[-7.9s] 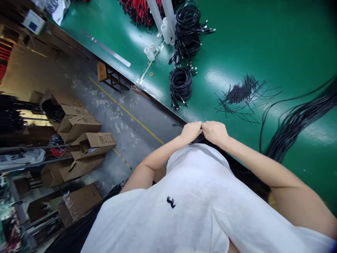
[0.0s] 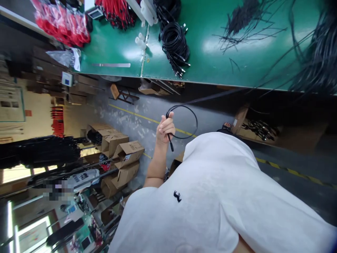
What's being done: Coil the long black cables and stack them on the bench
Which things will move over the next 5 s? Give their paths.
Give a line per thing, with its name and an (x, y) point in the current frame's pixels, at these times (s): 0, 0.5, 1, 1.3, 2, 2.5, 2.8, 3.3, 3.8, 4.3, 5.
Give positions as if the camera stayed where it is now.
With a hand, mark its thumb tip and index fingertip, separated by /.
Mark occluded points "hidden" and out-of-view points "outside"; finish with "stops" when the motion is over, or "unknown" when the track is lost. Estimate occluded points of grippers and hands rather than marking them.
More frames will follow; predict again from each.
black cable: (182, 122) (180, 124) (207, 130) (188, 122) (193, 112) (157, 109) (171, 114) (155, 123) (198, 134) (199, 129) (205, 124)
left hand: (165, 114)/(171, 112) (178, 117)/(184, 115) (199, 123)/(206, 130) (167, 112)/(175, 107) (194, 100)/(200, 99) (137, 97)/(137, 90) (157, 100)/(166, 90) (138, 115)/(142, 106) (199, 135)/(209, 142) (183, 116)/(191, 124) (214, 127)/(219, 132)

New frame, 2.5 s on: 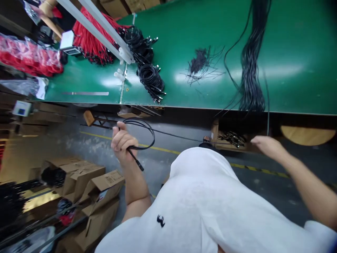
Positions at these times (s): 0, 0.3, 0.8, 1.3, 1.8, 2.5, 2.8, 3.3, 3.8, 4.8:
black cable: (138, 134) (153, 137) (137, 148) (181, 153) (181, 148) (186, 142) (187, 145) (157, 140) (184, 145) (187, 145)
left hand: (116, 125)/(116, 119) (138, 125)/(145, 116) (118, 142)/(122, 133) (181, 154)/(191, 159) (165, 137)/(173, 144) (193, 145)/(199, 147) (183, 135)/(188, 143) (139, 132)/(146, 130) (185, 147)/(191, 151) (189, 150)/(195, 157)
right hand: (251, 137)/(254, 144) (226, 155)/(226, 145) (207, 129)/(205, 131) (187, 144)/(190, 147) (193, 124)/(192, 127) (196, 144)/(200, 146) (191, 135)/(195, 137) (224, 120)/(224, 122) (195, 139)/(193, 142) (197, 142)/(204, 143)

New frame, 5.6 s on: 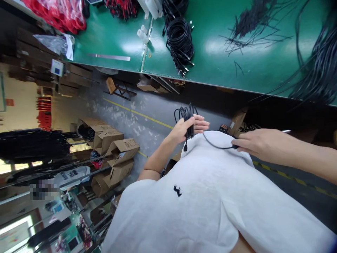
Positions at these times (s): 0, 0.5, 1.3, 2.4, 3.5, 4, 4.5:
black cable: (188, 121) (206, 129) (197, 113) (202, 122) (206, 139) (201, 137) (201, 128)
left hand: (195, 116)/(201, 119) (209, 129)/(208, 136) (207, 115)/(207, 121) (200, 117)/(202, 127) (199, 136)/(203, 139) (199, 128)/(204, 137) (196, 129)/(201, 138)
right hand: (238, 144)/(238, 142) (235, 130)/(230, 124) (193, 123)/(201, 126) (205, 115)/(206, 124) (207, 122)/(200, 122) (200, 127)/(197, 127) (197, 122)/(201, 126)

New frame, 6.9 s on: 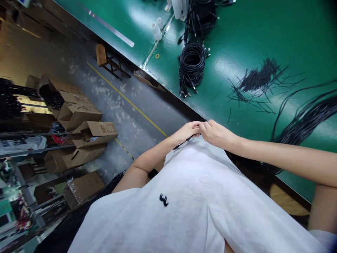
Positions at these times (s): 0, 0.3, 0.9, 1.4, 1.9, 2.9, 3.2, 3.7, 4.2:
black cable: (195, 135) (199, 128) (208, 104) (208, 102) (200, 107) (215, 82) (225, 44) (191, 67) (194, 57)
left hand: (207, 131)/(203, 131) (200, 126)/(211, 119) (206, 114)/(206, 110) (212, 112)/(213, 106) (216, 116)/(215, 113) (199, 69)/(208, 74) (205, 65)/(207, 66) (185, 76)/(189, 74) (187, 76)/(191, 74)
right hand: (204, 130)/(205, 131) (205, 122)/(207, 123) (210, 109)/(211, 111) (209, 108)/(209, 109) (211, 115)/(214, 119) (228, 80)/(222, 83) (222, 101)/(220, 103) (205, 127)/(204, 127) (225, 148)/(224, 149)

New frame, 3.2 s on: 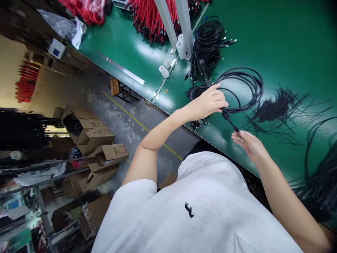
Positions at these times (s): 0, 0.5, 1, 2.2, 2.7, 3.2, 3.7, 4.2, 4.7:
black cable: (238, 90) (202, 101) (205, 96) stops
black cable: hidden hidden hidden (261, 206) (229, 211) (222, 193) (190, 184) (195, 195) (203, 208)
left hand: (218, 107)/(220, 105) (196, 109)/(199, 105) (199, 113)/(202, 110) (230, 202)/(228, 201) (215, 190)/(212, 190) (210, 191)/(208, 191) (172, 178)/(178, 197) (180, 190)/(184, 187) (208, 214)/(208, 213)
right hand: (238, 132)/(235, 133) (221, 156)/(220, 156) (246, 175)/(244, 176) (318, 239)/(306, 227) unknown

